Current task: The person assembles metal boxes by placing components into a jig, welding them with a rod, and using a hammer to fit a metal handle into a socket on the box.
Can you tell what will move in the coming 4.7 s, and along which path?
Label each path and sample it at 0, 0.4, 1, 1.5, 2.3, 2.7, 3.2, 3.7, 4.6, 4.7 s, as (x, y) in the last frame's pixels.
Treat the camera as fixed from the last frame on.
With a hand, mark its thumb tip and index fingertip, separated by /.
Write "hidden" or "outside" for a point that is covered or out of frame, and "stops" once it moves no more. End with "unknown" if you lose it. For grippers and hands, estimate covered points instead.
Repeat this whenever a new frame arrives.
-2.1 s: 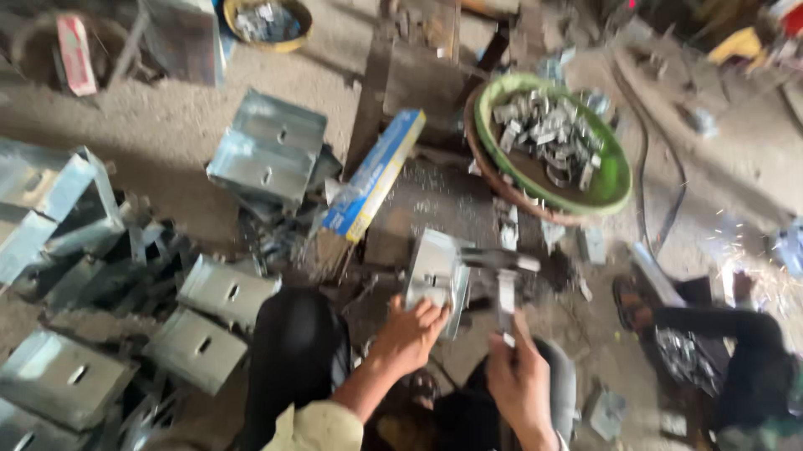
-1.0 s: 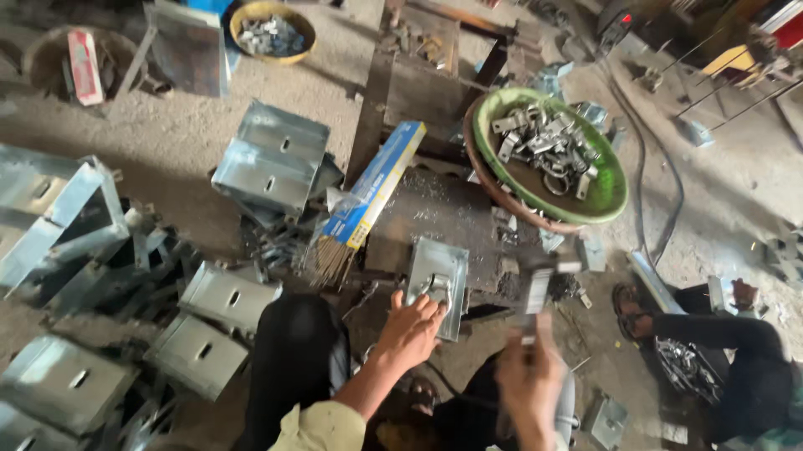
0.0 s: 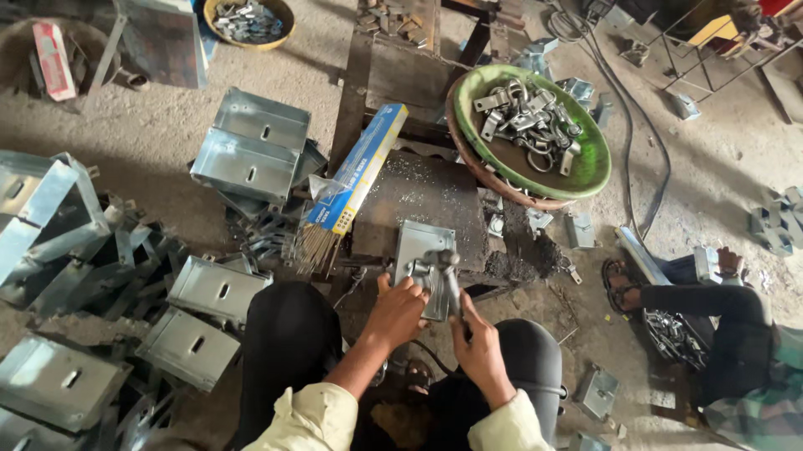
ball-peen hammer: (453, 293) (485, 280) (525, 281) (466, 274) (475, 245) stops
metal box with ring handle: (423, 268) (420, 264) (419, 214) (420, 216) (406, 210) (402, 214) (410, 222) stops
red and black electrode holder with rod: hidden hidden hidden hidden hidden (573, 405) (558, 395) (615, 332) (620, 321) (631, 337)
left hand: (427, 326)/(423, 308) (437, 310)/(425, 293) (433, 177)/(411, 199) (437, 175)/(414, 191) (400, 170)/(391, 189) (383, 245)/(387, 262) (410, 220)/(414, 199) (410, 204)/(410, 200) (414, 203)/(417, 197) (413, 203)/(417, 197)
right hand: (462, 316)/(469, 292) (476, 301)/(486, 283) (500, 322)/(528, 292) (457, 305)/(472, 273) (493, 270)/(493, 253) (580, 377)/(563, 390) (579, 375)/(566, 363) (568, 337)/(642, 332) (571, 326)/(640, 324) (569, 334)/(639, 338)

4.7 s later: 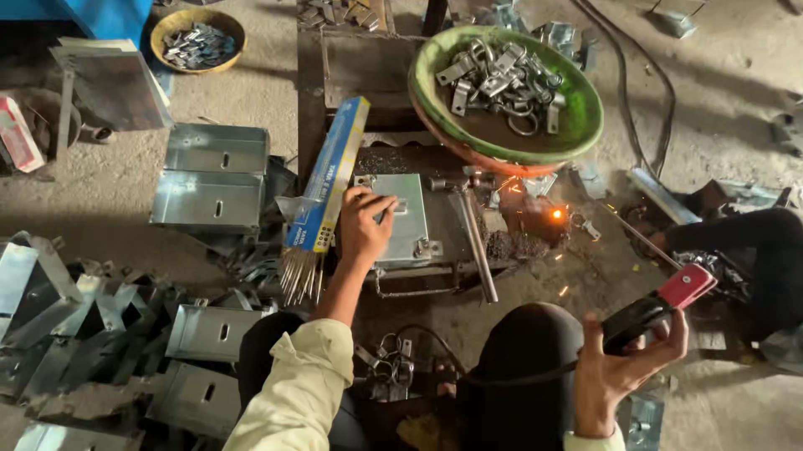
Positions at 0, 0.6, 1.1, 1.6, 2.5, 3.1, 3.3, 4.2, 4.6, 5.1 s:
red and black electrode holder with rod: (655, 309) (519, 342) (513, 337) (511, 335) (513, 329) (510, 335) (507, 334) (660, 384) (584, 406) (617, 410)
left hand: (391, 204)/(393, 197) (392, 207)/(394, 199) (395, 207)/(397, 199) (395, 207)/(398, 198) (392, 207)/(396, 198) (396, 207)/(397, 198) (390, 210)/(394, 201) (395, 208)/(398, 199) (398, 225)/(375, 200) (424, 251)/(355, 235)
right hand: (585, 317)/(664, 309) (470, 359)/(515, 331) (465, 357)/(508, 327) (464, 354)/(505, 324) (467, 350)/(504, 328) (463, 354)/(508, 320) (462, 352)/(502, 319) (695, 393)/(671, 372) (586, 397)/(577, 399) (484, 296)/(481, 282)

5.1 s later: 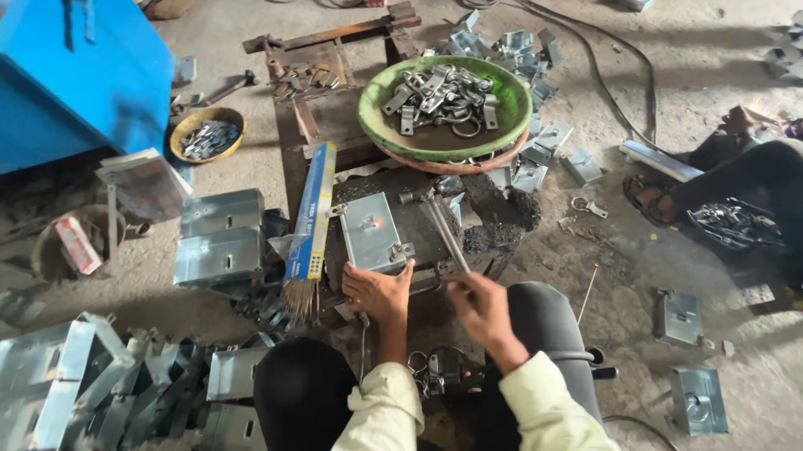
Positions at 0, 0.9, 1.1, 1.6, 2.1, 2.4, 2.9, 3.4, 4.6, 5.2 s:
metal box with ring handle: (371, 233) (403, 283) (417, 289) (403, 272) (389, 229) (383, 234) stops
red and black electrode holder with rod: (601, 366) (601, 366) (601, 366) (601, 366) (614, 365) (630, 290) (481, 288) (470, 282) (494, 278) (499, 282)
left hand: (412, 263)/(347, 262) (360, 324)/(419, 315) (370, 333)/(433, 323) (369, 314)/(397, 300) (366, 269)/(325, 224) (367, 276)/(344, 250) (349, 273)/(343, 265) (338, 287)/(333, 281) stops
right hand: (457, 288)/(451, 276) (432, 277)/(450, 240) (431, 256)/(443, 202) (615, 330)/(629, 321) (607, 356)/(598, 356) (655, 295)/(641, 278) (457, 309)/(502, 275) (450, 313)/(483, 273) (474, 313)/(509, 275) (486, 305)/(512, 274)

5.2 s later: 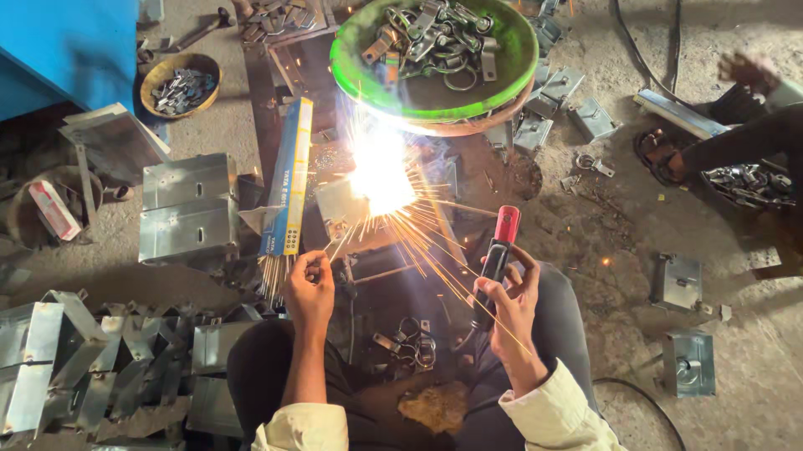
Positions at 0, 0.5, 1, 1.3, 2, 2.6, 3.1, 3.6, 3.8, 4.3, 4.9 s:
red and black electrode holder with rod: (496, 257) (507, 251) (501, 251) (497, 252) (495, 255) (429, 330) (369, 348) (361, 344) (357, 340) (336, 335) (326, 330)
left hand: (325, 260)/(321, 254) (322, 260)/(320, 256) (312, 264)/(309, 259) (312, 264)/(308, 259) (313, 269)/(310, 263) (298, 276)/(294, 271) (274, 283)/(267, 277) (272, 278)/(266, 272) (267, 277)/(265, 273) stops
right hand: (481, 283)/(510, 248) (482, 278)/(520, 245) (478, 283)/(514, 245) (480, 284)/(514, 245) (480, 284)/(510, 245) (412, 371)/(447, 320) (381, 384)/(369, 347) (374, 377)/(360, 340) (372, 373)/(361, 334) (348, 374)/(341, 325) (343, 372)/(332, 325)

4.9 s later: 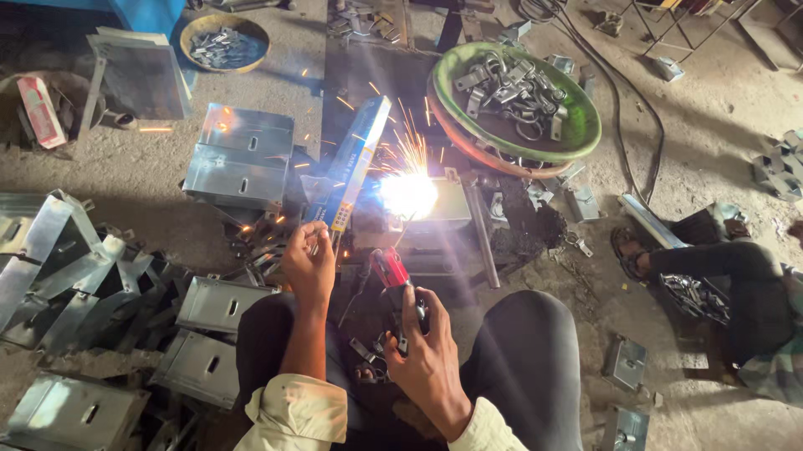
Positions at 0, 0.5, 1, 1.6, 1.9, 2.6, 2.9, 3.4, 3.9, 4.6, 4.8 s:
metal box with ring handle: (425, 203) (425, 203) (425, 203) (425, 203) (422, 204) (441, 261) (498, 194) (571, 3) hidden hidden hidden
red and black electrode holder with rod: (399, 291) (403, 296) (616, 296) (577, 395) (591, 388) stops
slotted metal box: (78, 416) (78, 416) (78, 416) (78, 416) (78, 416) (78, 416) (78, 416) (78, 416) (78, 416) (102, 402) (127, 392)
left hand: (324, 231)/(321, 224) (324, 231)/(321, 225) (330, 234)/(324, 226) (388, 239)/(367, 175) (391, 238)/(364, 180) (410, 311)/(426, 326) (418, 359)/(438, 358) (407, 341)/(407, 332) (235, 340)/(228, 334) (148, 422)/(149, 422) (152, 435)/(156, 428)
right hand: (395, 337)/(409, 287) (397, 338)/(412, 289) (555, 329)/(602, 304) (583, 388)/(562, 391) (611, 360)/(602, 351) (444, 330)/(448, 319) (524, 260)/(520, 255) (524, 151)/(543, 124) (428, 291)/(423, 278) (427, 317)/(424, 297) (435, 315)/(432, 294)

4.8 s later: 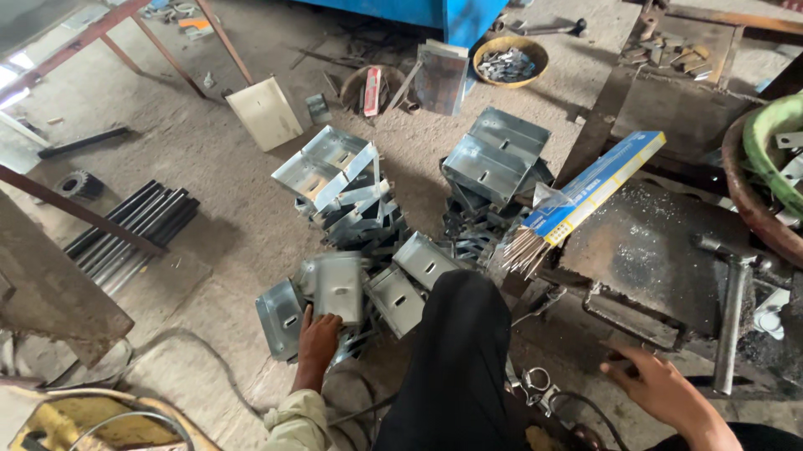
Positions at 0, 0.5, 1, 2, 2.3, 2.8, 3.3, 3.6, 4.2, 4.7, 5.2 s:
slotted metal box: (336, 289) (380, 180) (589, 184) (629, 283) (624, 274) (621, 285) (629, 277) (637, 285) (644, 295) (637, 288) (632, 292)
metal ring handle with tab: hidden hidden hidden hidden hidden outside outside (630, 294) (647, 319) (609, 299) (614, 302)
left hand: (338, 327)/(341, 324) (395, 226)/(393, 223) (542, 216)/(546, 206) (615, 308)/(611, 290) (617, 363)/(622, 338) (616, 354)/(615, 353) (627, 313)/(628, 297) (579, 263)/(598, 266) (658, 360)/(666, 336) (596, 336)/(614, 322) (606, 355)/(618, 323)
right hand: (601, 367)/(607, 345) (597, 369)/(601, 347) (595, 364)/(602, 340) (693, 324)/(697, 308) outside outside outside (680, 320)/(669, 314) (640, 326)/(643, 312) (635, 304)/(642, 287) (652, 317)/(659, 300)

